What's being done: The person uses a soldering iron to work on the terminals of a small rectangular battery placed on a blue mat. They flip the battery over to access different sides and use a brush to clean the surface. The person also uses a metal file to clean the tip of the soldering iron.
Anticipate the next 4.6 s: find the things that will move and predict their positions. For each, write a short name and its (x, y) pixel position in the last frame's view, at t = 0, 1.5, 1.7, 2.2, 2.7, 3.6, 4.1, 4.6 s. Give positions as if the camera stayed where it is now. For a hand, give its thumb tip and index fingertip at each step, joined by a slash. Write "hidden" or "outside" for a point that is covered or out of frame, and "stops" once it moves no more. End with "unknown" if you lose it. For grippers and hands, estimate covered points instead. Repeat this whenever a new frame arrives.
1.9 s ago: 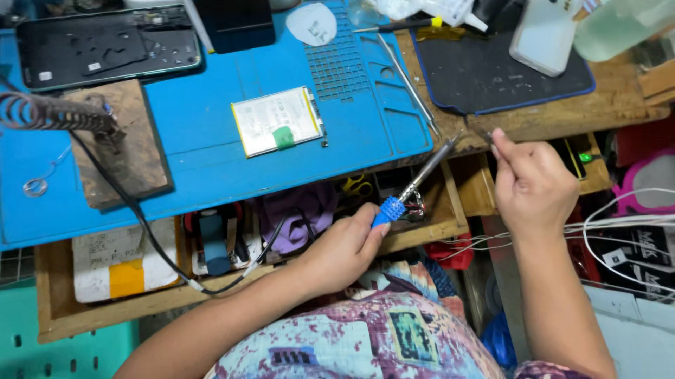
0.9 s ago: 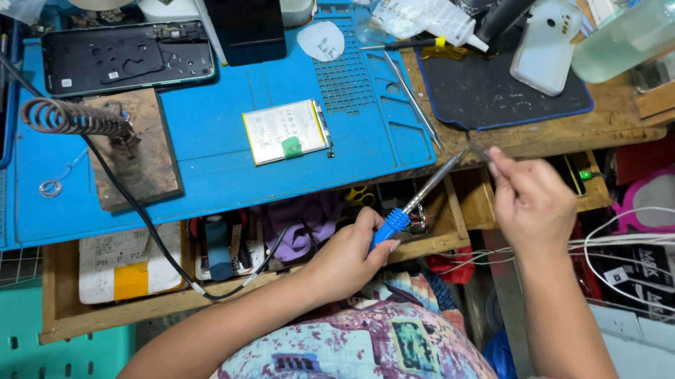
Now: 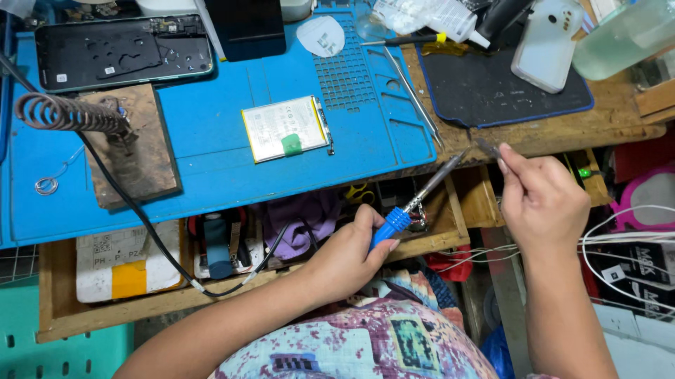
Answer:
blue soldering iron: (400, 218) (399, 217) (400, 216) (402, 219) (396, 214) (394, 206) (407, 211) (414, 213)
left hand: (395, 244)/(379, 228) (391, 244)/(378, 223) (392, 243)/(378, 222) (393, 242)/(380, 221) (388, 238)/(377, 220) (367, 239)/(383, 206) (396, 237)/(401, 207) (409, 240)/(405, 209)

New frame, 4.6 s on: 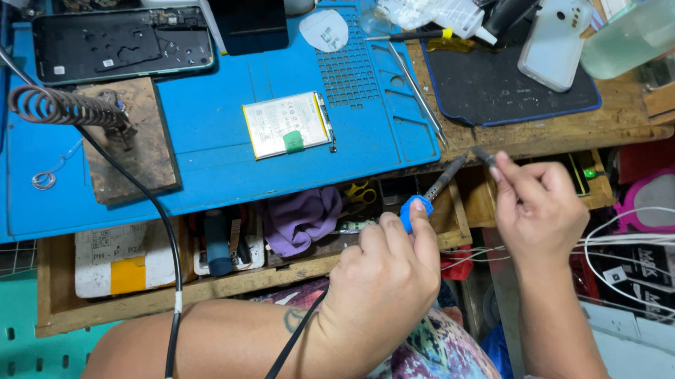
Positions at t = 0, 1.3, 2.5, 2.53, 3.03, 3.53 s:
blue soldering iron: (417, 210) (403, 216) (394, 216) (395, 216) (396, 219) (306, 216)
thin metal file blade: (485, 157) (485, 160) (477, 160) (472, 159) (474, 164) (524, 159)
left hand: (411, 237)/(408, 206) (382, 256)/(390, 208) (379, 233)/(378, 222) (379, 233)/(379, 222) (378, 234)/(379, 223) (268, 281)/(268, 229)
right hand: (497, 172)/(498, 162) (497, 170)/(502, 162) (483, 177)/(488, 159) (482, 177)/(486, 159) (486, 182)/(487, 164) (539, 174)/(538, 160)

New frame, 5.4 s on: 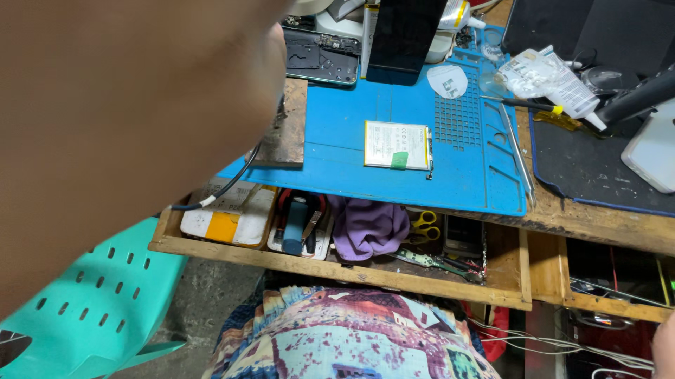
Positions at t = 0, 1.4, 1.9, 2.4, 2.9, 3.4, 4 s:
clear plastic bottle of liquid: outside outside outside (669, 132) (581, 123) (512, 108) (514, 113)
left hand: (192, 37)/(187, 21) (392, 178)/(394, 117) (391, 177)/(400, 119) (394, 180)/(396, 128) (399, 178)/(400, 125) (399, 178)/(399, 119) (399, 178)/(399, 119)
right hand: (666, 288)/(668, 281) (654, 184)/(674, 172) outside unknown

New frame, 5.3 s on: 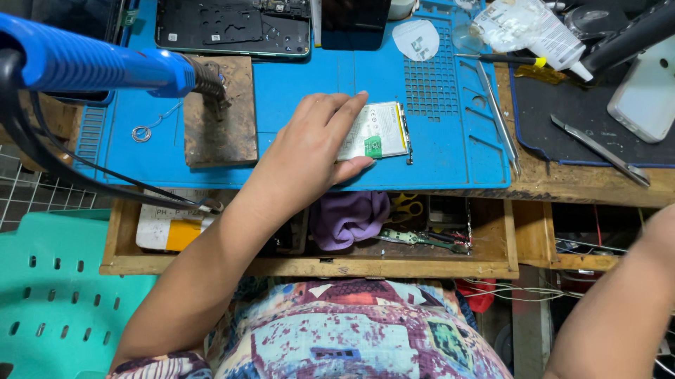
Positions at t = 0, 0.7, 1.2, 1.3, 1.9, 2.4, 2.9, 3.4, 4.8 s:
purple cloth: (348, 218) (344, 228) (408, 242) (402, 241) (419, 228) stops
cream toothbrush: hidden hidden (349, 229) (349, 229) (376, 230) (494, 180) (469, 150) (448, 168) (491, 142)
left hand: (369, 164)/(363, 93) (368, 163)/(363, 95) (368, 160)/(361, 92) (369, 160)/(362, 93) (368, 162)/(362, 93) (374, 163)/(376, 125) (380, 167)/(379, 130) (377, 169)/(374, 131) (371, 170)/(379, 128)
right hand: (601, 198)/(616, 165) (378, 230)/(349, 217) (411, 260)/(413, 235) (401, 244)/(389, 227) (376, 239)/(376, 226) (497, 242)/(497, 201) (498, 197)/(475, 158) (471, 212)/(448, 172) (524, 188)/(504, 153)

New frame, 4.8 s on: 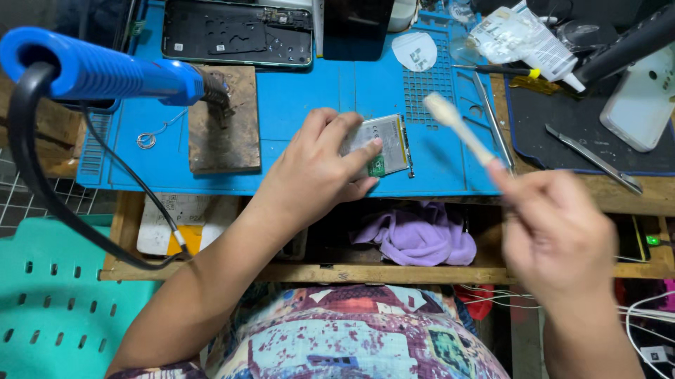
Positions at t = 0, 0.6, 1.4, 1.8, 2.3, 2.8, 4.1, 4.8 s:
white battery with green tab: (376, 146) (372, 150) (366, 160) (362, 163) (360, 167) (361, 166) (356, 150) (359, 150)
cream toothbrush: (485, 158) (453, 171) (554, 141) (548, 144) (501, 121) stops
black phone screen: (356, 28) (356, 28) (356, 28) (356, 28) (356, 28) (356, 28) (356, 28) outside
left hand: (369, 183)/(377, 143) (366, 182)/(372, 145) (358, 190)/(368, 154) (357, 195)/(366, 151) (363, 199)/(366, 157) (364, 198)/(372, 160) (378, 178)/(369, 119) (379, 180)/(371, 119)
right hand: (518, 202)/(498, 169) (488, 210)/(462, 181) (575, 182)/(571, 162) (578, 180)/(573, 162) (551, 146)/(563, 122) (442, 115)/(442, 101) (497, 15)/outside (371, 25)/(383, 13)

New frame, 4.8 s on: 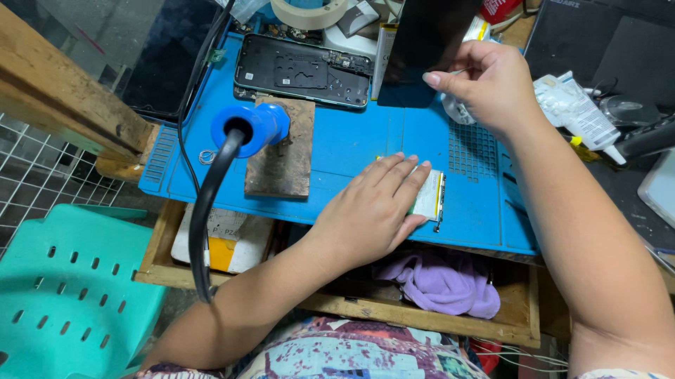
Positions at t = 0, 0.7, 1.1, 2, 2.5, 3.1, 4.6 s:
black phone screen: (427, 48) (459, 46) (432, 52) (457, 52) (522, 45) (452, 51) (439, 56)
white battery with yellow edges: (382, 63) (382, 63) (382, 63) (405, 73) (477, 46) (400, 59) (394, 60)
left hand: (423, 219)/(424, 163) (425, 219)/(425, 164) (427, 219)/(426, 164) (425, 219)/(425, 167) (424, 222)/(425, 170) (427, 216)/(422, 163) (316, 183)/(241, 141)
right hand: (429, 81)/(440, 72) (459, 67)/(470, 71) (431, 82)/(448, 81) (427, 97)/(434, 84) (493, 69)/(506, 55) (425, 82)/(439, 73) (427, 82)/(437, 49)

